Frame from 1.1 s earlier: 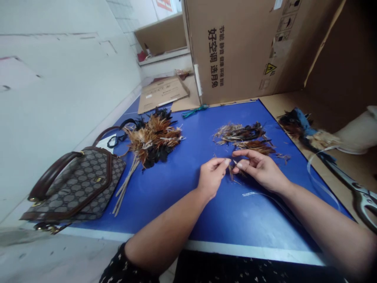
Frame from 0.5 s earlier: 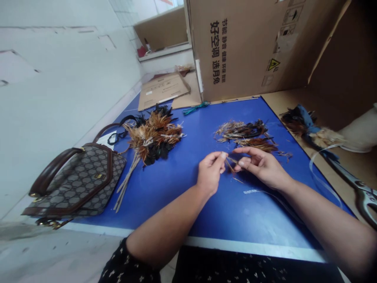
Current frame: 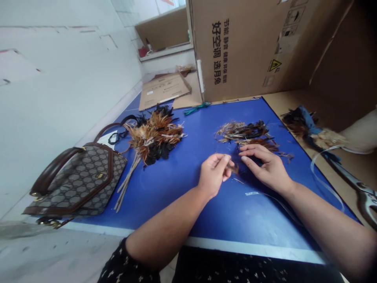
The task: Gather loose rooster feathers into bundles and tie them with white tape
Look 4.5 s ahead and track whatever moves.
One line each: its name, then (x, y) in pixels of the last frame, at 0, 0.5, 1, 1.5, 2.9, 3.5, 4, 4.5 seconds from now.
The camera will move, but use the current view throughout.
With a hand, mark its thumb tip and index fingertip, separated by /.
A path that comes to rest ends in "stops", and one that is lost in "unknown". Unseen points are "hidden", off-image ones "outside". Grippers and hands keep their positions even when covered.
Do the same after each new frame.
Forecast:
small bundle of brown and black feathers: (233, 167) (238, 172) (218, 160) (218, 158) (227, 167) (229, 168) (225, 172) (230, 173)
pile of loose brown feathers: (260, 144) (260, 144) (260, 144) (255, 144) (247, 148) (251, 149) (245, 147) (248, 148)
left hand: (231, 155)/(229, 160) (241, 166)/(239, 172) (217, 149)/(217, 152) (217, 151)/(218, 154) (226, 155)/(228, 159) (228, 155)/(229, 160) (217, 148)/(219, 154) (227, 154)/(227, 161)
right hand: (243, 158)/(240, 156) (239, 163)/(237, 165) (238, 165)/(233, 164) (247, 156)/(244, 156) (244, 160)/(244, 161) (237, 171)/(237, 173) (236, 158)/(241, 160) (236, 166)/(235, 167)

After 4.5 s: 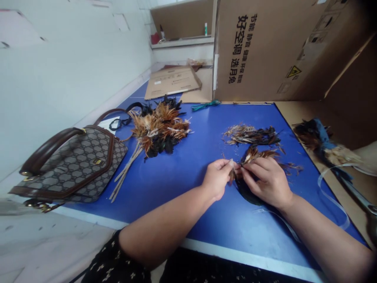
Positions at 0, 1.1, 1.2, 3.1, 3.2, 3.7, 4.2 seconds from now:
small bundle of brown and black feathers: (237, 178) (237, 181) (238, 182) (234, 190) (234, 191) (235, 191) (237, 197)
pile of loose brown feathers: (260, 155) (259, 153) (260, 153) hidden (272, 169) (265, 162) (270, 162)
left hand: (237, 158)/(235, 165) (242, 161)/(240, 168) (241, 160)/(239, 166) (243, 166)/(242, 171) (242, 166)/(242, 171) (242, 165)/(242, 169) (244, 168)/(247, 171)
right hand: (245, 172)/(243, 172) (250, 171)/(237, 164) (253, 171)/(241, 164) unknown

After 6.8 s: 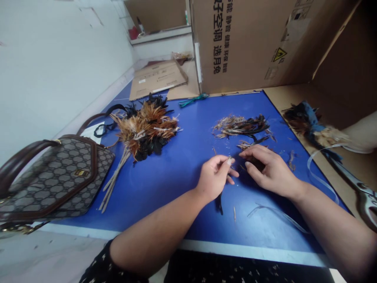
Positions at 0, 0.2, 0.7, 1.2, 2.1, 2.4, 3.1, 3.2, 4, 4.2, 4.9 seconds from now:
small bundle of brown and black feathers: (221, 195) (217, 198) (220, 196) (225, 186) (225, 184) (223, 180) (224, 185) (224, 185) (226, 184) (226, 185) (222, 187)
pile of loose brown feathers: (253, 154) (251, 152) (249, 153) (241, 160) stops
left hand: (235, 159)/(234, 162) (230, 156)/(229, 160) (230, 156)/(230, 162) (231, 157)/(232, 161) (227, 157)/(230, 158) (221, 152)/(223, 157) (223, 153)/(224, 160) (223, 154)/(225, 160) (228, 157)/(230, 161) (228, 157)/(230, 161) (238, 165)/(237, 171)
right hand: (247, 163)/(242, 157) (251, 157)/(250, 156) (249, 160)/(250, 161) (245, 160)/(245, 163) (239, 168)/(240, 172) (278, 146)/(283, 150) (294, 148)/(286, 144) (290, 150)/(279, 144) (236, 158)/(236, 164) (231, 161)/(233, 164) (238, 166)/(233, 159)

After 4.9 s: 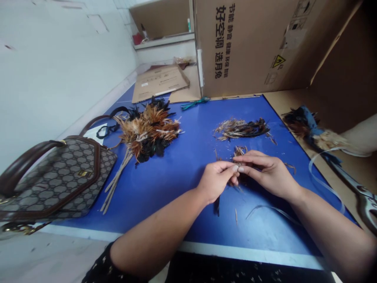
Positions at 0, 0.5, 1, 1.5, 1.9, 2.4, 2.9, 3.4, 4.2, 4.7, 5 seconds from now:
small bundle of brown and black feathers: (224, 189) (223, 193) (218, 177) (220, 175) (223, 178) (229, 181) (231, 186) (228, 191) (221, 185) (223, 188) (223, 189)
pile of loose brown feathers: (242, 159) (242, 159) (245, 163) (254, 154) (260, 150) (260, 150) (260, 150) (260, 150) (255, 152) stops
left hand: (239, 167)/(239, 173) (242, 168)/(240, 173) (220, 149)/(221, 154) (220, 150)/(222, 154) (224, 152)/(226, 157) (232, 158)/(236, 157) (235, 160)/(238, 163) (236, 160)/(236, 167) (224, 152)/(226, 158) (227, 155)/(228, 161) (229, 155)/(230, 161)
right hand: (239, 168)/(234, 161) (241, 163)/(232, 159) (248, 166)/(238, 160) (247, 161)/(242, 158) (240, 161)/(236, 163) (238, 162)/(238, 168) (236, 164)/(239, 173) (241, 162)/(239, 162) (250, 159)/(244, 156) (251, 161)/(249, 160) (249, 161)/(248, 164)

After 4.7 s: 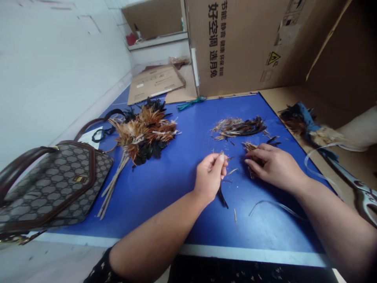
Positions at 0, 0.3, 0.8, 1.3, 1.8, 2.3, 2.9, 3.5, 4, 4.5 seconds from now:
small bundle of brown and black feathers: (221, 188) (221, 189) (219, 183) (226, 195) (225, 189) (226, 190) (227, 192) (214, 180) (218, 183) (222, 186)
pile of loose brown feathers: (251, 155) (251, 153) (247, 159) (241, 168) (241, 168) (241, 168) (241, 168) (244, 166) (246, 160) (248, 160)
left hand: (224, 154)/(226, 160) (225, 155)/(227, 160) (220, 152)/(224, 155) (241, 165)/(241, 172) (229, 156)/(232, 162) (236, 163)/(235, 173) (237, 163)/(237, 173) (213, 149)/(215, 154) (218, 154)/(221, 157) (223, 156)/(227, 159)
right hand: (249, 160)/(247, 158) (246, 160)/(246, 163) (248, 156)/(248, 158) (257, 146)/(257, 148) (241, 161)/(239, 163) (239, 163)/(237, 164) (240, 163)/(232, 159) (243, 165)/(243, 169) (247, 169)/(238, 167) (240, 168)/(243, 172)

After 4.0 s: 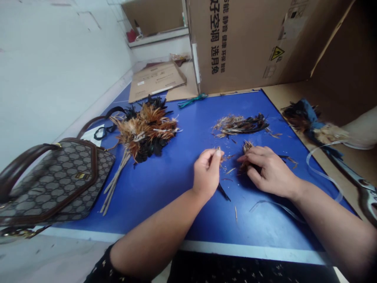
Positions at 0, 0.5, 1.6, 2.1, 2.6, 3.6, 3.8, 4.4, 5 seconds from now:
small bundle of brown and black feathers: (220, 181) (223, 183) (218, 168) (217, 167) (231, 167) (234, 170) (234, 169) (224, 186) (226, 183)
left hand: (219, 151)/(222, 154) (224, 154)/(228, 156) (215, 145)/(217, 149) (211, 145)/(215, 148) (231, 162)/(236, 163) (233, 163)/(235, 168) (234, 164)/(236, 169) (241, 165)/(240, 176) (238, 161)/(238, 170)
right hand: (248, 167)/(239, 165) (241, 165)/(244, 169) (246, 166)/(242, 164) (241, 172)/(242, 176) (241, 171)/(242, 174) (241, 173)/(240, 174) (241, 169)/(240, 168) (245, 165)/(238, 161) (243, 163)/(235, 157)

